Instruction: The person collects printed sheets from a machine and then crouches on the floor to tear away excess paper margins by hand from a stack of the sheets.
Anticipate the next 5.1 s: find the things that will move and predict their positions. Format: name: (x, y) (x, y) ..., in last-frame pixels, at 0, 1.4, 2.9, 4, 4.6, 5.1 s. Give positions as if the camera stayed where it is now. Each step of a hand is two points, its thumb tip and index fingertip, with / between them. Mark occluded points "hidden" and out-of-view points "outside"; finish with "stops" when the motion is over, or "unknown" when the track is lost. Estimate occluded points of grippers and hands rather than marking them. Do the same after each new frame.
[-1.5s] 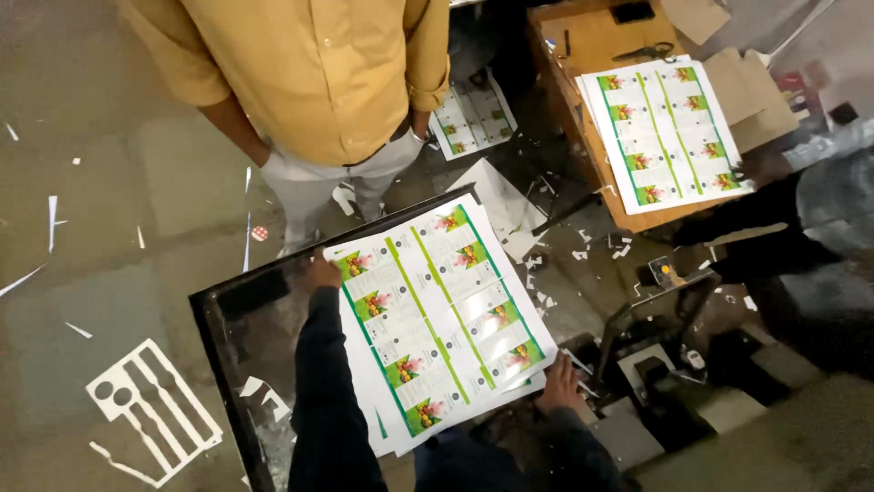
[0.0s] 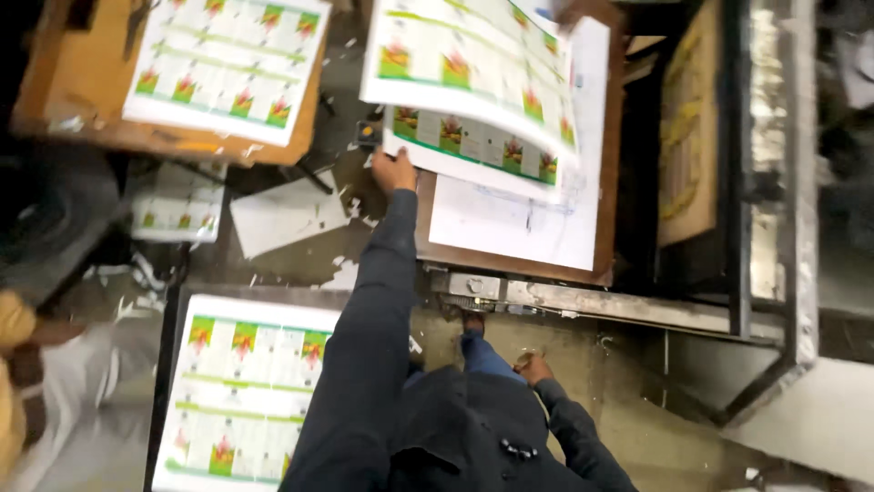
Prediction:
white sheet with green printed labels: (471, 144) (202, 455) (264, 398) hidden hidden hidden
white sheet with green printed labels: (471, 61) hidden (336, 174) (250, 395) (234, 392) (234, 392)
white sheet with green printed labels: hidden (142, 118) (142, 118) hidden hidden (517, 98)
left hand: (400, 149)/(390, 148) (178, 462)/(172, 474) (260, 226)/(250, 228) (229, 460)/(217, 485) (324, 303)/(325, 299) (446, 141)/(441, 138)
right hand: (512, 365)/(518, 359) (371, 340)/(369, 313) (491, 331)/(489, 320) (375, 329)/(374, 304) (446, 334)/(455, 323) (510, 361)/(513, 368)

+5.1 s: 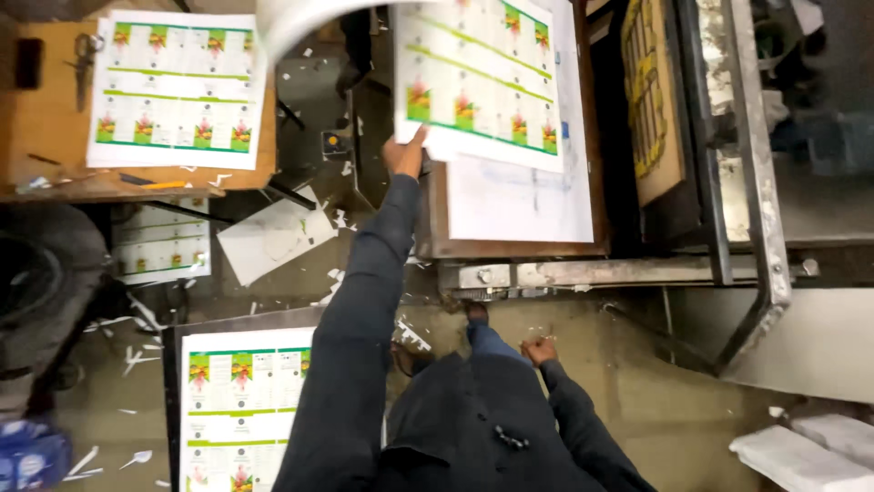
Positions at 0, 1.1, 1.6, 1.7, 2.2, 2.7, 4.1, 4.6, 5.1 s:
white sheet with green printed labels: (478, 75) (274, 403) (269, 410) (268, 400) (268, 400) (268, 400) hidden hidden hidden
white sheet with green printed labels: (307, 19) hidden hidden hidden hidden (484, 82) (250, 417) (259, 396) (259, 396)
left hand: (414, 130)/(409, 129) (200, 480)/outside (207, 482)/outside (210, 485)/outside (394, 271)/(395, 264) (415, 118)/(405, 119) (191, 487)/outside (283, 390)/(274, 393) (453, 124)/(456, 126)
right hand: (518, 342)/(523, 347) (383, 311)/(364, 294) (384, 312)/(378, 295) (385, 322)/(379, 296) (463, 317)/(467, 302) (521, 322)/(525, 324) (390, 309)/(381, 298) (436, 317)/(440, 306) (511, 319)/(515, 321)

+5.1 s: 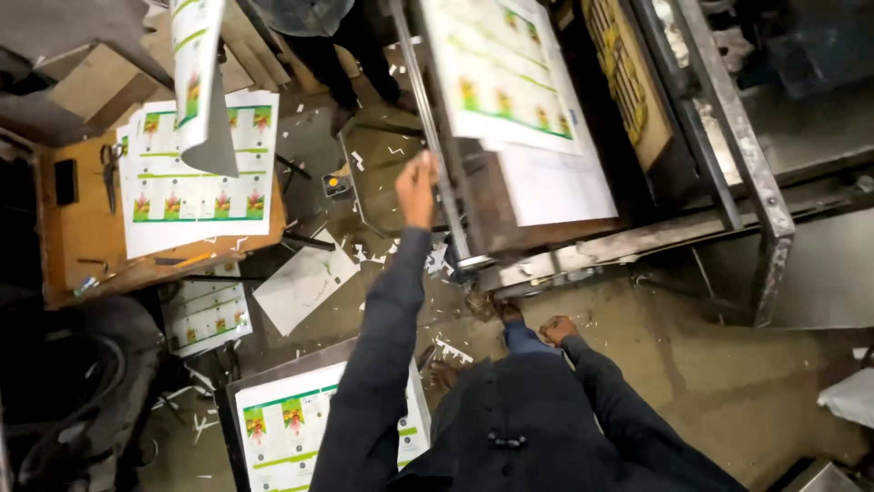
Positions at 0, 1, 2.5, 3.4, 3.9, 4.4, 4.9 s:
white sheet with green printed labels: (498, 68) outside (304, 467) (304, 467) hidden hidden hidden
white sheet with green printed labels: (202, 82) (202, 82) hidden (282, 405) outside outside (317, 464)
left hand: (425, 157)/(430, 158) outside (444, 229)/(448, 223) outside outside outside (398, 325)/(401, 326)
right hand: (538, 329)/(542, 329) (383, 336)/(383, 337) (539, 327)/(545, 325) (428, 311)/(421, 314) (425, 360)/(405, 345) (435, 361)/(418, 334) (488, 330)/(492, 321)

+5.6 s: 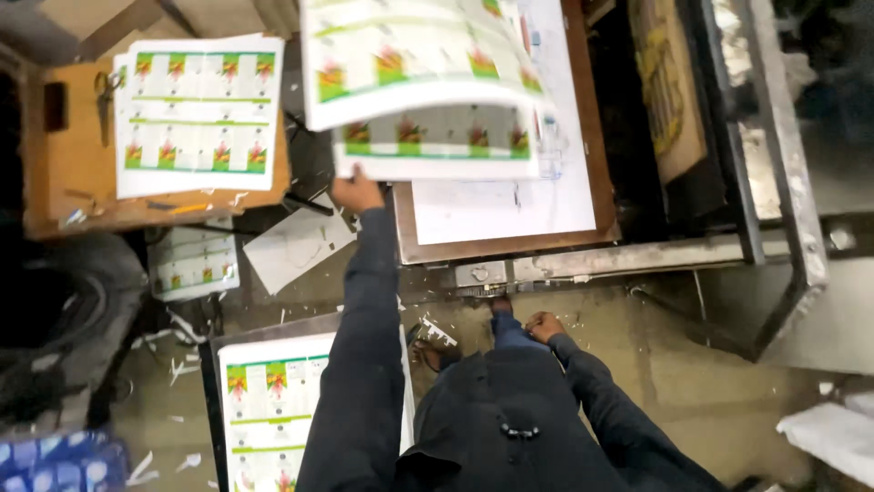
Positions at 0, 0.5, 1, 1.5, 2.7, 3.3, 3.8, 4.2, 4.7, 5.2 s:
white sheet with green printed labels: (437, 137) (241, 349) (266, 430) (274, 419) (274, 419) hidden hidden hidden hidden hidden
white sheet with green printed labels: (417, 48) (417, 48) hidden hidden (364, 182) (274, 437) (276, 434) (279, 421) stops
white sheet with green printed labels: (198, 115) (198, 115) (198, 115) (198, 115) (198, 115) (198, 115) hidden hidden hidden (444, 80)
left hand: (356, 167)/(351, 166) (148, 468)/(140, 467) (225, 489)/outside (263, 475)/(254, 480) (282, 230)/(265, 224) outside outside (279, 429)/(272, 430) (467, 224)/(471, 223) (387, 155)/(378, 150)
right hand: (528, 327)/(528, 325) (386, 280)/(383, 282) (395, 326)/(381, 311) (444, 333)/(447, 316) (505, 327)/(510, 320) (385, 329)/(385, 319) (390, 330)/(381, 318) (441, 333)/(439, 318) (524, 321)/(530, 319) (542, 338)/(546, 340)

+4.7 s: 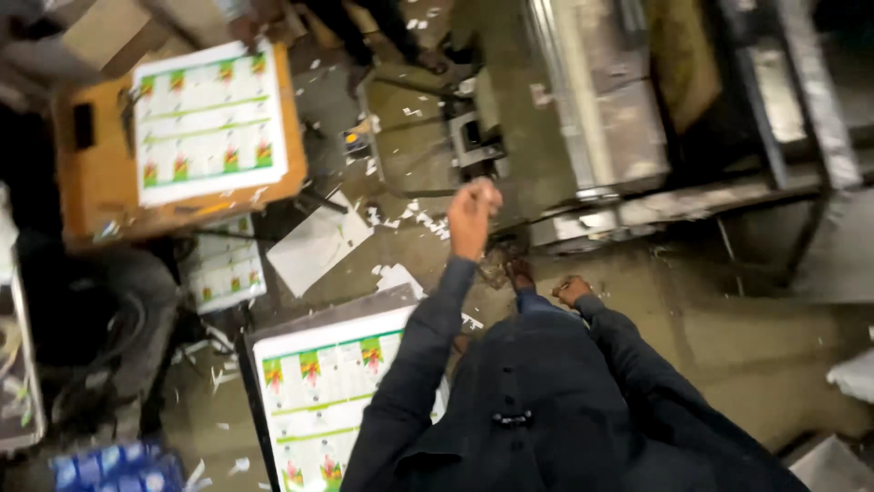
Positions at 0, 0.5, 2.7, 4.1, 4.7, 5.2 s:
white sheet with green printed labels: hidden (462, 51) (338, 402) stops
left hand: (485, 191)/(489, 190) (396, 136)/(387, 132) unknown
right hand: (552, 293)/(558, 291) (571, 310)/(576, 311) (528, 309)/(531, 290) (517, 303)/(523, 301) (530, 307)/(528, 309) (543, 291)/(547, 294)

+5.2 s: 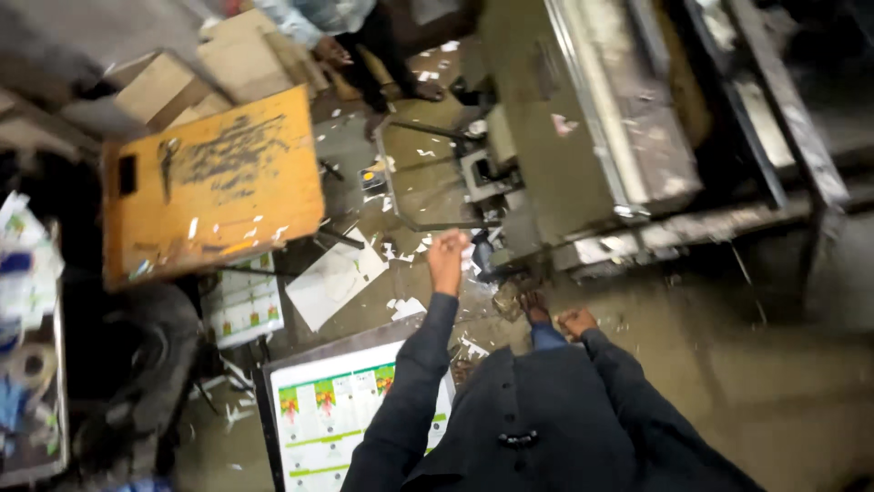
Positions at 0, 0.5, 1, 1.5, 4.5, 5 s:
white sheet with green printed labels: hidden (484, 86) (369, 267) (311, 384) (354, 429) (354, 429)
left hand: (461, 239)/(456, 233) (439, 163)/(431, 164) (280, 378)/(263, 381) outside unknown
right hand: (556, 318)/(561, 322) (584, 346)/(587, 348) (501, 275)/(493, 293) (418, 296)/(418, 289) (395, 351)/(419, 322) (394, 352)/(414, 322)

